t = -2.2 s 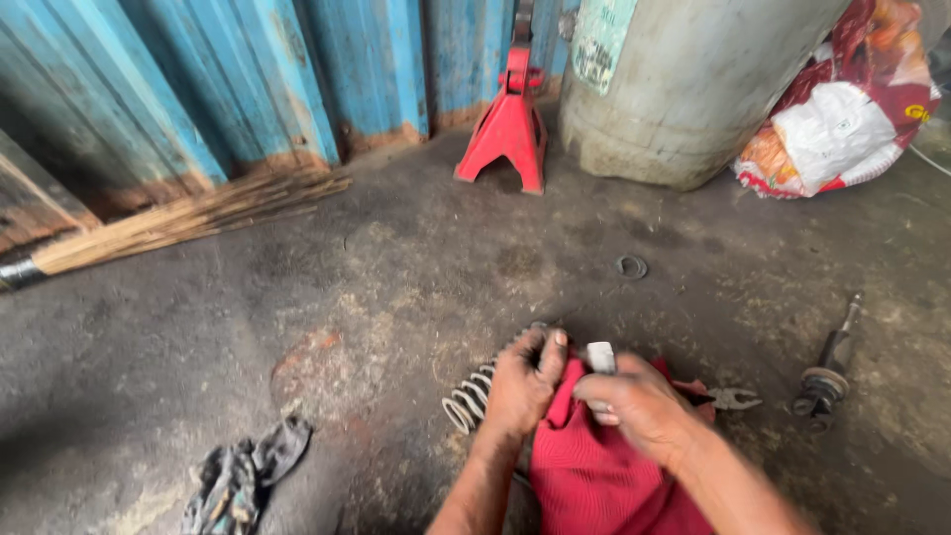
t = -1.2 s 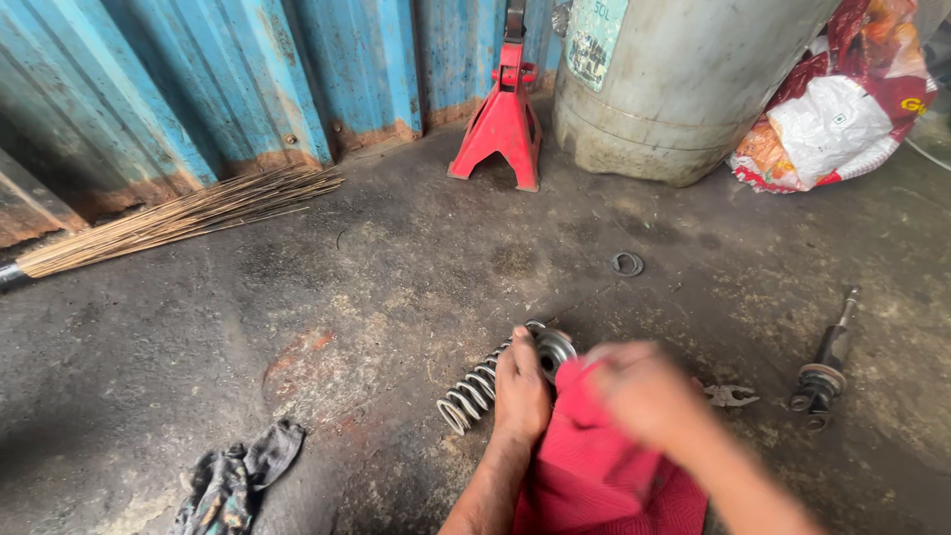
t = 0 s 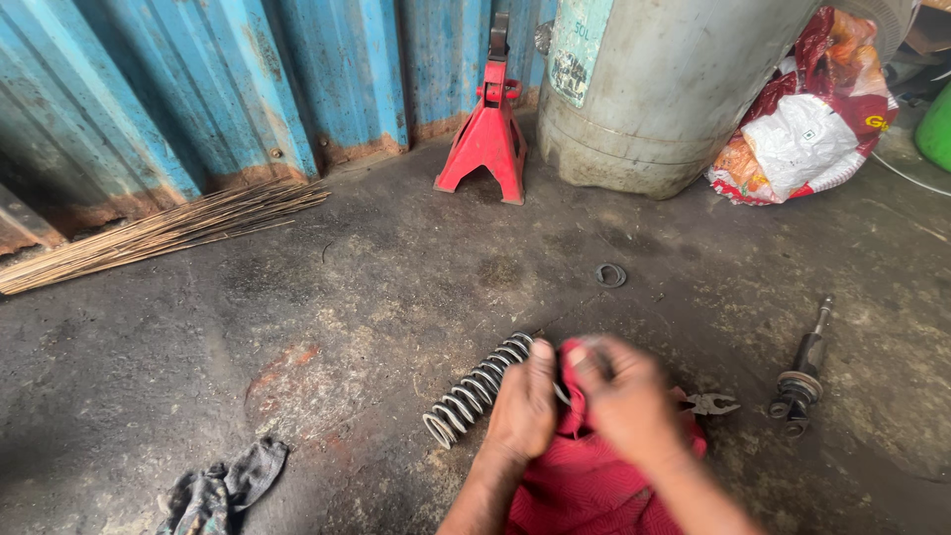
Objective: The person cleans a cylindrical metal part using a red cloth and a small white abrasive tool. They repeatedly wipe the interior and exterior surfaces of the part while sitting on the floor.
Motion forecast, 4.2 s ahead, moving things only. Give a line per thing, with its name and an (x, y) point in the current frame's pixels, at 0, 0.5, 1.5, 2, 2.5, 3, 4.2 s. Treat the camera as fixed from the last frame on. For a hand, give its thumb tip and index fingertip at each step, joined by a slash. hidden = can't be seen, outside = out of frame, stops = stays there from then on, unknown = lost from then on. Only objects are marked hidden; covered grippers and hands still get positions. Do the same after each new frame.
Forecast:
red cloth: (594, 476) (598, 475) (587, 464) (591, 451) (595, 456) (579, 452) (592, 438)
cylindrical metal part: (559, 379) (522, 351) (564, 381) (583, 386) (600, 386) (630, 399) (515, 353)
small white abrasive strip: hidden hidden (605, 376) (617, 373) (632, 366) (649, 357) hidden
left hand: (539, 342)/(557, 381) (485, 326)/(537, 357) (519, 344)/(516, 355) (557, 354)/(561, 335) (554, 359)/(550, 336) (549, 345)/(569, 360) (542, 348)/(535, 342)
right hand: (577, 356)/(573, 355) (609, 393)/(606, 352) (584, 389)/(589, 403) (596, 377)/(591, 395) (611, 356)/(599, 379) (620, 365)/(598, 388) (619, 379)/(630, 376)

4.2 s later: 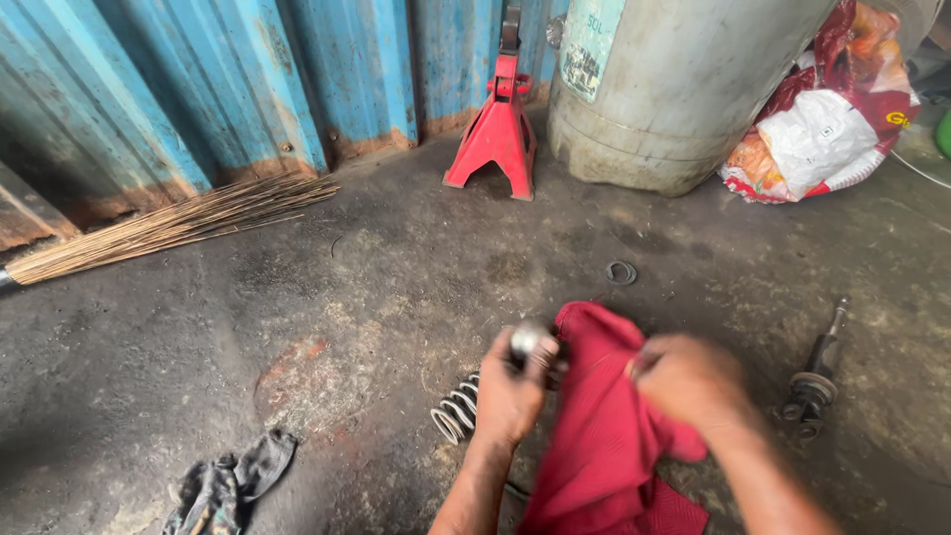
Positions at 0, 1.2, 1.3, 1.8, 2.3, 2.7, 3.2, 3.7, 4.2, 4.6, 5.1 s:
red cloth: (609, 431) (626, 440) (619, 442) (612, 456) stops
cylindrical metal part: (530, 345) (599, 366) (584, 352) (574, 357) (575, 364) (551, 361) (563, 364) (568, 361) (574, 373) (558, 372) (551, 370)
small white abrasive strip: hidden hidden hidden (623, 337) (609, 338) (595, 373) (582, 365) (590, 361) (601, 346) (658, 334) (611, 368)
left hand: (558, 340)/(550, 334) (613, 381)/(604, 340) (603, 366)/(595, 328) (601, 359)/(591, 321) (559, 351)/(586, 316) (529, 328)/(563, 349) (537, 336)/(568, 333) (542, 327)/(572, 341) (540, 322)/(585, 351) (514, 321)/(582, 351) (497, 334)/(558, 309)
right hand: (635, 374)/(646, 371) (620, 340)/(633, 341) (633, 349)/(674, 326) (619, 341)/(612, 318) (622, 343)/(612, 334) (597, 365)/(592, 353) (577, 368)/(580, 355) (579, 363)/(588, 354) (617, 345)/(606, 342) (613, 355)/(606, 354) (605, 369)/(609, 345)

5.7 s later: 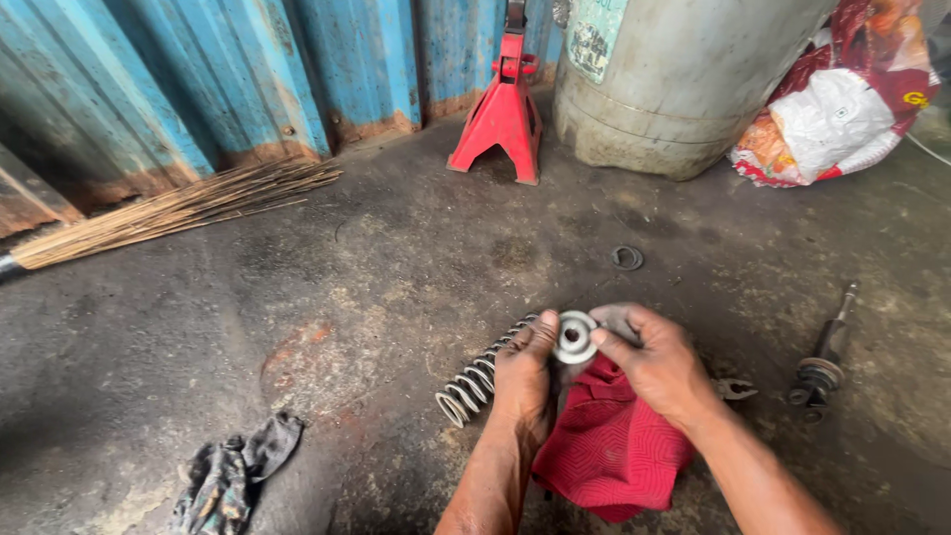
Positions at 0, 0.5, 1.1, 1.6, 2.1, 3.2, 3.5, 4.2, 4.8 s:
red cloth: (617, 438) (617, 438) (617, 438) (617, 438) (617, 429) (605, 372) (623, 417) (633, 396) (608, 416)
cylindrical metal part: (574, 337) (554, 334) (550, 334) (553, 331) (500, 335) hidden hidden (545, 347) (556, 352)
small white abrasive strip: (615, 325) (605, 332) (600, 341) (600, 335) hidden hidden hidden hidden hidden
left hand: (547, 317)/(566, 314) (550, 319)/(553, 316) (550, 321)/(550, 316) (551, 320)/(552, 315) (463, 298)/(507, 296) (512, 320)/(536, 345) (532, 317)/(562, 316) (520, 328)/(554, 312) (542, 304)/(560, 345)
right hand: (597, 335)/(591, 318) (597, 329)/(591, 311) (591, 339)/(588, 323) (590, 343)/(587, 327) (630, 418)/(669, 392) (565, 383)/(550, 350) (567, 368)/(552, 360) (666, 352)/(678, 310) (589, 364)/(580, 342)

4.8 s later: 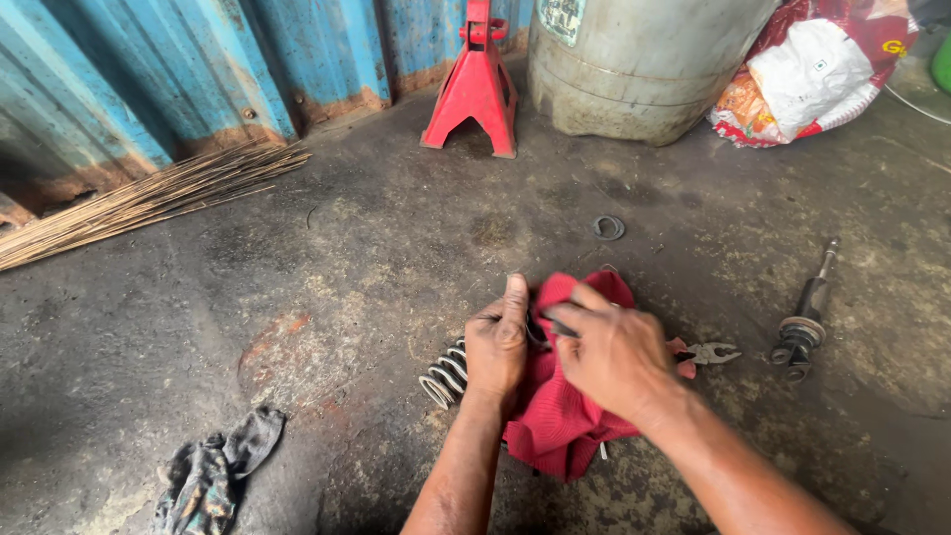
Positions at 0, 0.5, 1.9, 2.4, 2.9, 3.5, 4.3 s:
red cloth: (568, 394) (631, 393) stops
cylindrical metal part: (532, 327) (521, 322) (549, 339) (545, 310) (561, 325) (549, 324) (548, 333)
small white abrasive strip: hidden hidden (569, 336) (597, 298) (586, 291) (588, 297) (566, 306)
left hand: (516, 279)/(537, 320) (472, 282)/(539, 295) (519, 292)/(560, 318) (505, 292)/(545, 276) (519, 299)/(569, 298) (503, 295)/(558, 291) (508, 288)/(550, 315)
right hand: (566, 337)/(556, 316) (650, 300)/(631, 286) (556, 348)/(556, 332) (595, 309)/(586, 283) (581, 282)/(585, 289) (576, 290)/(587, 293) (548, 310)/(557, 306)

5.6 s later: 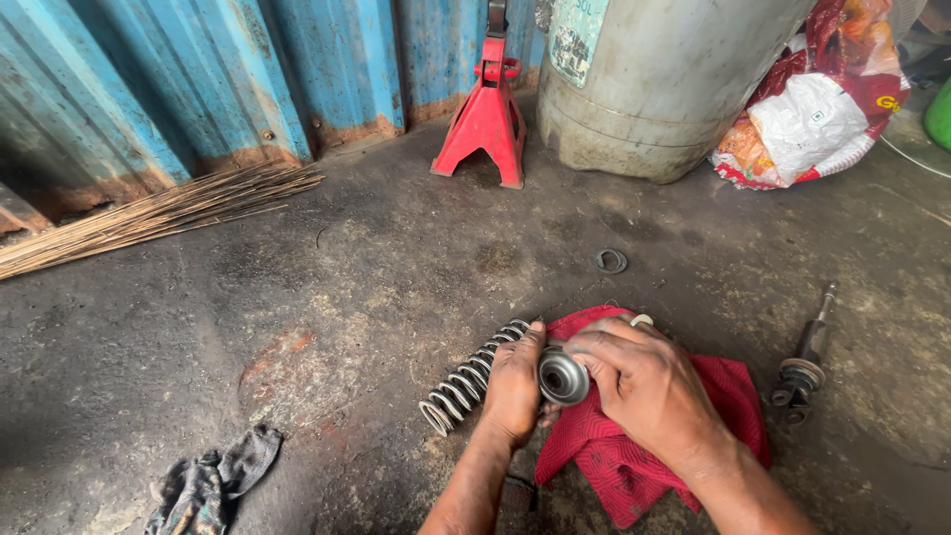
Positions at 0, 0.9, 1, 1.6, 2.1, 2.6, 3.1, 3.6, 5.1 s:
red cloth: (632, 438) (632, 438) (632, 438) (632, 438) (632, 438) (625, 408) (665, 414) (597, 421) (585, 423)
cylindrical metal part: (560, 377) (560, 389) (562, 388) (566, 368) (506, 329) (527, 340) (541, 354) (553, 367) (550, 364)
small white abrasive strip: (636, 324) (633, 325) (626, 319) (604, 368) (629, 346) (653, 324) (582, 378) hidden (594, 358)
left hand: (534, 322)/(570, 359) (549, 329)/(565, 380) (552, 330)/(565, 383) (554, 332)/(568, 346) (463, 300)/(510, 300) (499, 304)/(538, 318) (520, 310)/(536, 354) (531, 318)/(555, 346) (540, 316)/(549, 345)
right hand: (592, 352)/(576, 340) (595, 365)/(578, 365) (597, 352)/(578, 357) (593, 374)/(592, 370) (642, 371)/(651, 336) (625, 330)/(623, 342) (560, 385)/(550, 337) (590, 373)/(566, 379) (567, 374)/(565, 371)

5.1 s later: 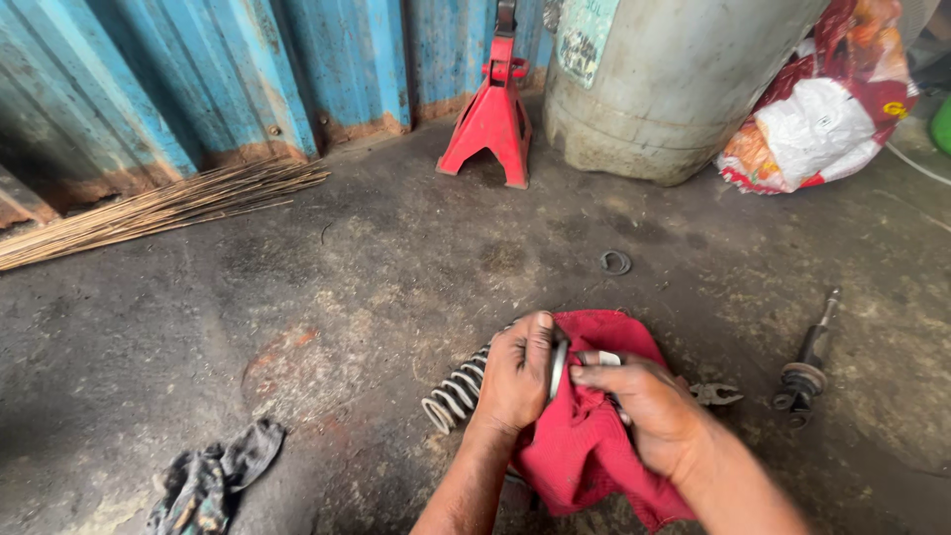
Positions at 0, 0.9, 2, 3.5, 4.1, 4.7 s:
red cloth: (594, 424) (606, 440) (611, 430) (607, 450) stops
cylindrical metal part: (557, 366) hidden (517, 332) (556, 349) (584, 351) (570, 365)
left hand: (548, 317)/(556, 346) (570, 327)/(576, 350) (466, 303)/(522, 309) (525, 314)/(571, 318) (561, 327)/(581, 326) (550, 321)/(564, 360)
right hand: (574, 375)/(572, 372) (596, 345)/(607, 333) (639, 415)/(638, 394) (590, 347)/(586, 326) (589, 358)/(600, 355) (584, 359)/(592, 353)

